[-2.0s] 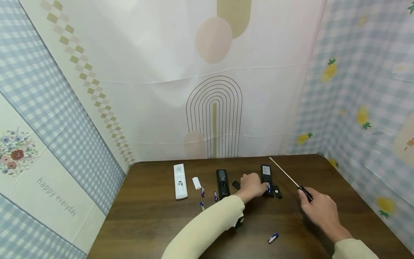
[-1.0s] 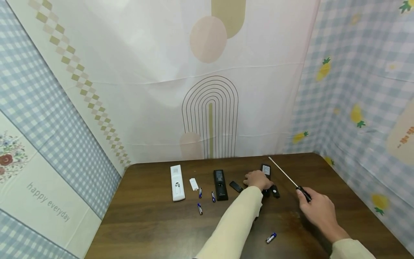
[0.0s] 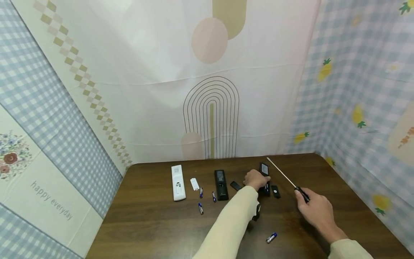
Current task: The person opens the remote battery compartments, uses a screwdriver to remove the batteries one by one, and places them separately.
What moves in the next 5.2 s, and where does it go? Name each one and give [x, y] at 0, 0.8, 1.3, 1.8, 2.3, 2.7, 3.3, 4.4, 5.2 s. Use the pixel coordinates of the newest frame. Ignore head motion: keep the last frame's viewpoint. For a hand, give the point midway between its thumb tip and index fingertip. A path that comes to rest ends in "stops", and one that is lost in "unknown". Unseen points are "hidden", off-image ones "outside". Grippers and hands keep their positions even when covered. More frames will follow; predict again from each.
long screwdriver with black handle: [289, 180] [286, 179] [280, 185] [279, 193] stops
black remote with white label: [265, 178] [254, 173] [246, 170] stops
blue and silver battery: [268, 189] [256, 183] [252, 179] [252, 179] [252, 182] [256, 184] [256, 184] [284, 247] [284, 247]
blue and silver battery: [265, 189] [253, 183] [248, 180] [249, 180] [249, 182] stops
left hand: [265, 179] [254, 172] [247, 169] [248, 168] [249, 170] stops
right hand: [297, 191] [294, 190] [292, 193] [292, 199] [289, 203] [288, 204] [287, 203] [284, 198] [284, 198]

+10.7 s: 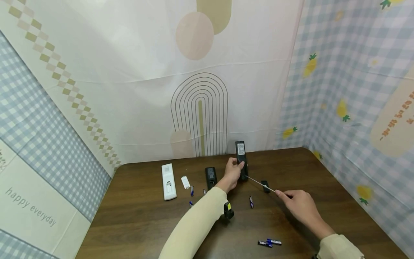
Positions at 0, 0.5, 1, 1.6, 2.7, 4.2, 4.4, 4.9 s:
long screwdriver with black handle: [271, 189] [272, 189] [272, 188] [282, 183] [281, 183] [287, 182] [290, 180] [287, 181]
black remote with white label: [242, 160] [240, 163] [241, 164] [247, 170] [255, 181] stops
left hand: [243, 161] [241, 162] [242, 164] [249, 172] [254, 184] [208, 187] [190, 189] [181, 192]
right hand: [278, 194] [279, 194] [281, 193] [290, 188] [288, 188] [295, 190] [297, 191] [297, 193]

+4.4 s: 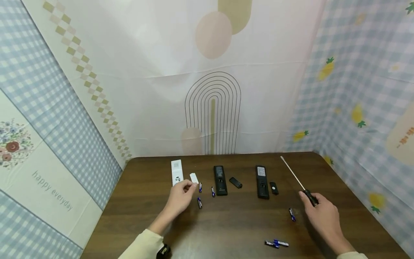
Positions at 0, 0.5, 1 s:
left hand: [199, 186] [189, 187] unknown

